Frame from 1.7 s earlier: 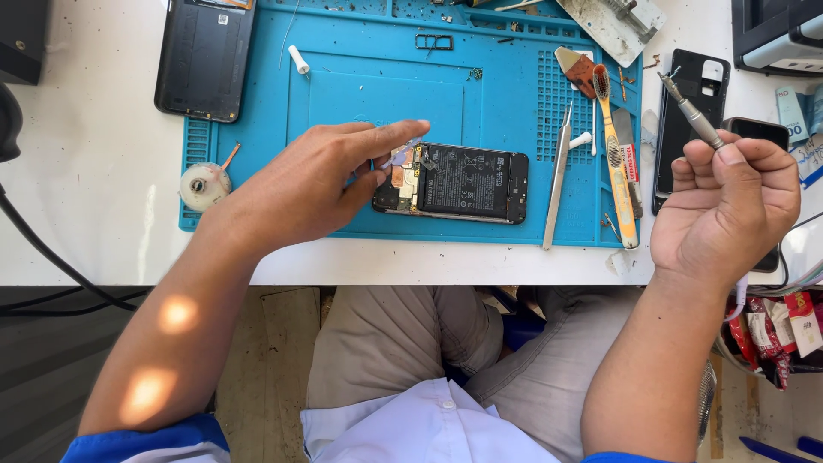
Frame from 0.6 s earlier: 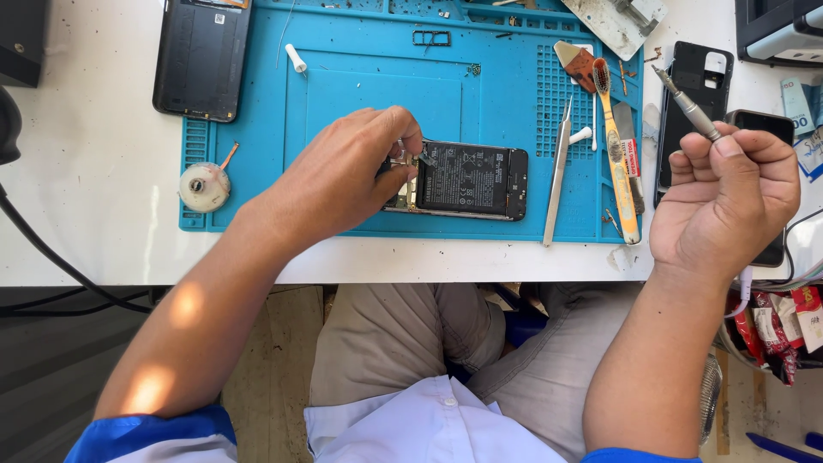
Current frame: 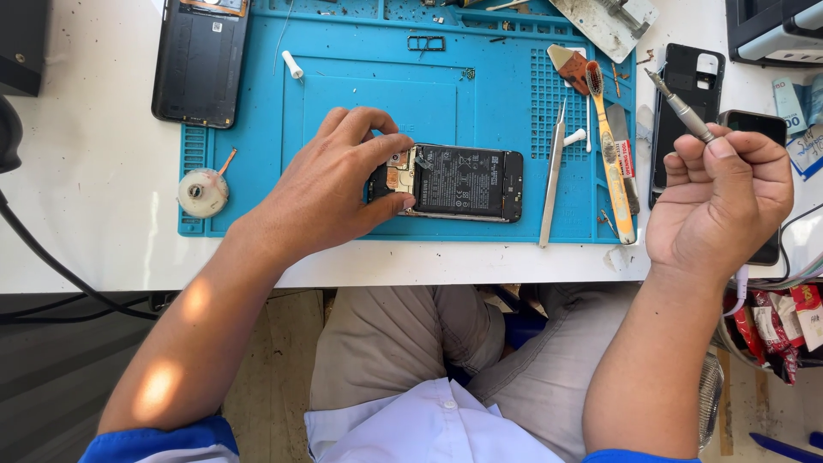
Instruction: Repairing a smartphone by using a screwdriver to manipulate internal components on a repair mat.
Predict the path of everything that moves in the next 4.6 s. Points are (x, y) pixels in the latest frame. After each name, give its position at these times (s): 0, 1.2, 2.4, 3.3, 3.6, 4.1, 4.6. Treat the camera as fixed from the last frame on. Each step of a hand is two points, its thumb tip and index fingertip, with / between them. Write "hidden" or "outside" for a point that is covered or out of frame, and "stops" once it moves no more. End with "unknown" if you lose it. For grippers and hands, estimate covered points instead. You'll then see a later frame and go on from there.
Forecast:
silver screwdriver with red cap: (689, 118) (688, 120) (478, 135) (441, 142) (447, 141) (463, 138) (468, 132)
left hand: (408, 206)/(411, 147) (421, 172)/(411, 138) (398, 152)/(410, 141) (398, 166)/(400, 148) (393, 156)/(413, 133) (407, 135)/(404, 144) (397, 139)/(406, 145)
right hand: (714, 144)/(734, 145) (713, 145)/(730, 145) (504, 142)/(509, 135) (471, 145)/(478, 135) (476, 145)/(483, 135) (498, 140)/(503, 125) (504, 135)/(510, 122)

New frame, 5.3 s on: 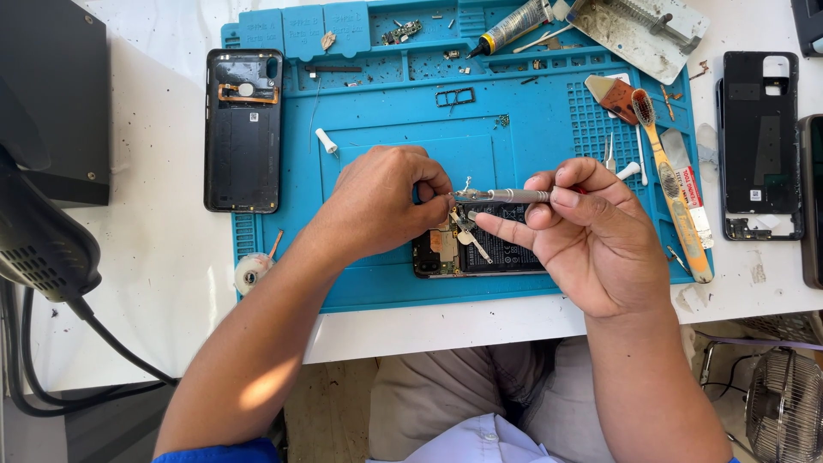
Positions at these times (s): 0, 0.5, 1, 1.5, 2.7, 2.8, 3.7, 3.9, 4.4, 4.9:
silver screwdriver with red cap: (519, 195) (523, 193) (520, 191) (520, 190) (520, 189) (519, 190) (521, 187) (523, 185) (534, 181) (558, 166)
left hand: (443, 201)/(444, 206) (443, 197)/(445, 209) (445, 197)/(442, 207) (447, 199)/(444, 201) (439, 200)/(446, 203) (438, 201)/(447, 205) (440, 201)/(444, 209) (437, 197)/(445, 209) (489, 283)/(437, 211) (492, 262)/(441, 218)
right hand: (559, 195)/(565, 185) (561, 192)/(565, 182) (559, 190)/(565, 182) (558, 190)/(563, 180) (556, 190)/(561, 180) (557, 190)/(561, 181) (557, 187)/(563, 177) (558, 187)/(564, 176) (563, 185)/(572, 171) (587, 175)/(597, 163)

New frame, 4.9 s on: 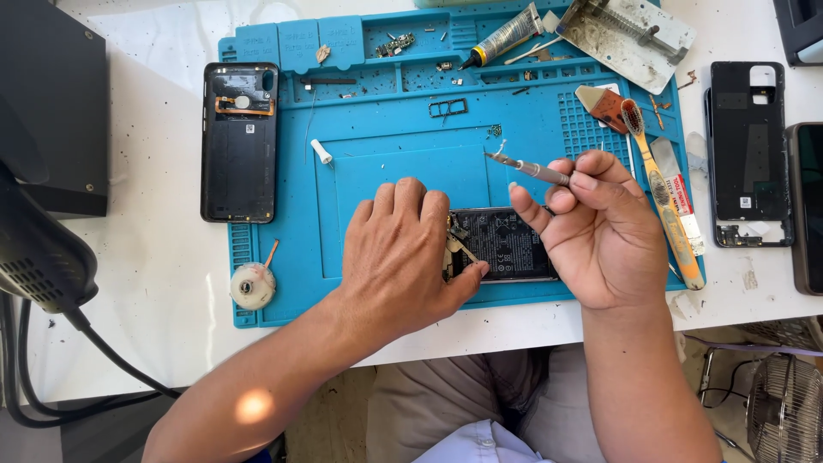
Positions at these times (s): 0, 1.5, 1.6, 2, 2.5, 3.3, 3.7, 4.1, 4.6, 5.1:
small metal bracket plate: (460, 244) (455, 229) (453, 241) (427, 259) (438, 247) (446, 247) stops
left hand: (486, 268)/(435, 225) (434, 229)/(431, 235) (427, 233)/(429, 239) (428, 226)/(431, 238) (439, 210)/(442, 223) (443, 212)/(446, 223) (438, 221)/(439, 220) (439, 221)/(440, 214) (445, 271)/(432, 217) (452, 285)/(442, 212)

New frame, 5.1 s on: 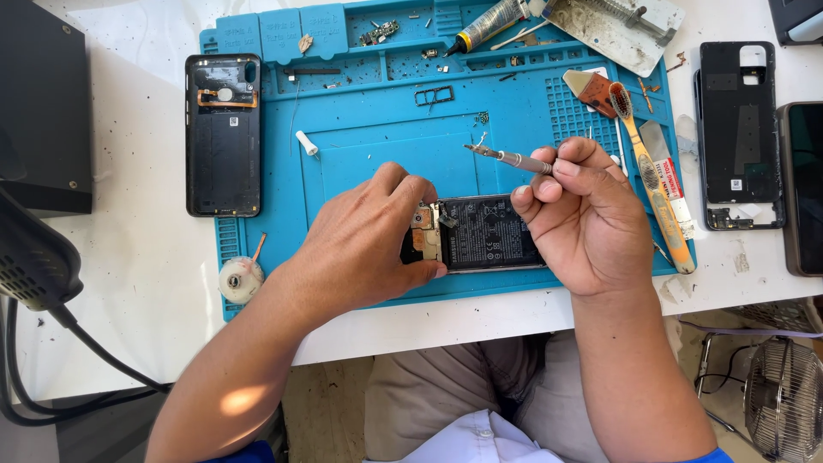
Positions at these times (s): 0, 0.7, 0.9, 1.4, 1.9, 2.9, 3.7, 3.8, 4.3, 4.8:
silver screwdriver with red cap: (531, 163) (529, 164) (525, 165) (534, 187) (539, 207) (529, 209) (530, 206) (530, 206) (529, 207) (556, 197)
left hand: (441, 276)/(429, 202) (435, 260)/(425, 203) (435, 256)/(427, 201) (442, 259)/(425, 206) (444, 260)/(423, 207) (442, 219)/(444, 211) (438, 222)/(445, 224) (440, 220)/(444, 225) (450, 223)/(450, 223) (436, 197)/(435, 213)
right hand: (558, 170)/(567, 154) (559, 172)/(567, 159) (557, 177)/(566, 159) (571, 197)/(595, 168) (574, 203)/(608, 171) (547, 199)/(574, 173) (548, 197)/(571, 175) (549, 198)/(572, 173) (546, 197)/(572, 177) (597, 193)/(621, 173)

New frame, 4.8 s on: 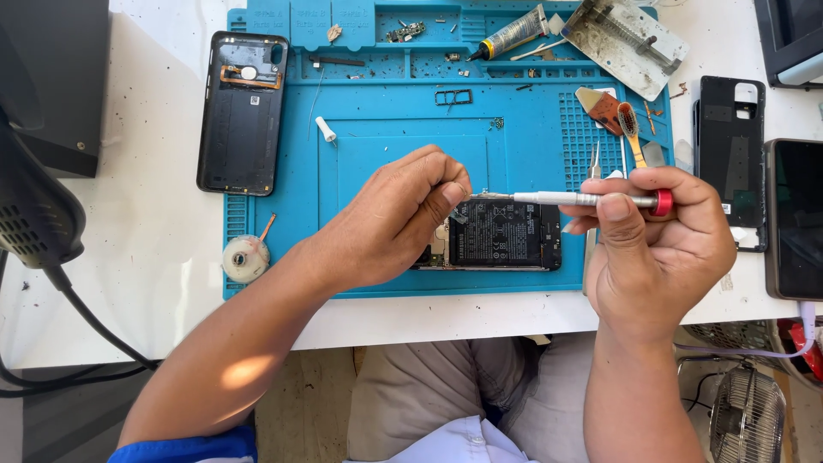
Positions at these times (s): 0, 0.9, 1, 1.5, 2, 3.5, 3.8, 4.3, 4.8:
silver screwdriver with red cap: (572, 198) (574, 204) (579, 204) (534, 224) (512, 223) (496, 224) (488, 228) (493, 227) (498, 224)
left hand: (460, 187)/(455, 204) (468, 198)/(466, 207) (472, 203)/(471, 208) (439, 217)/(450, 190) (445, 256)/(446, 205) stops
right hand: (613, 195)/(634, 180) (583, 203)/(673, 155) (589, 203)/(682, 153) (531, 230)/(589, 178) (510, 228)/(546, 185) (482, 230)/(504, 201) (488, 237)/(500, 197) (482, 232)/(504, 204) (481, 233)/(514, 200)

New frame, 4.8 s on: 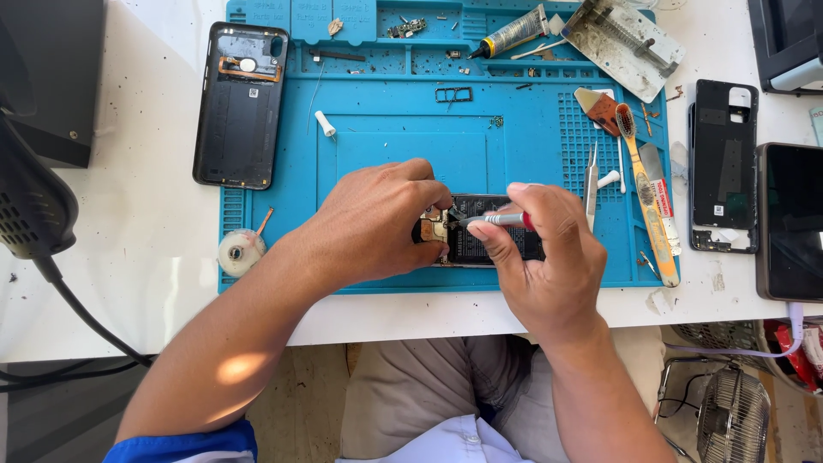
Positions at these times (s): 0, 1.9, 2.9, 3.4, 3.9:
silver screwdriver with red cap: (496, 220) (474, 214) (473, 211) (482, 231) (484, 227)
left hand: (439, 250)/(447, 205) (480, 226)/(475, 208) (481, 223)/(477, 205) (484, 235)/(475, 219) (478, 233)/(457, 223)
right hand: (479, 229)/(513, 196) (637, 443)/(627, 435) unknown

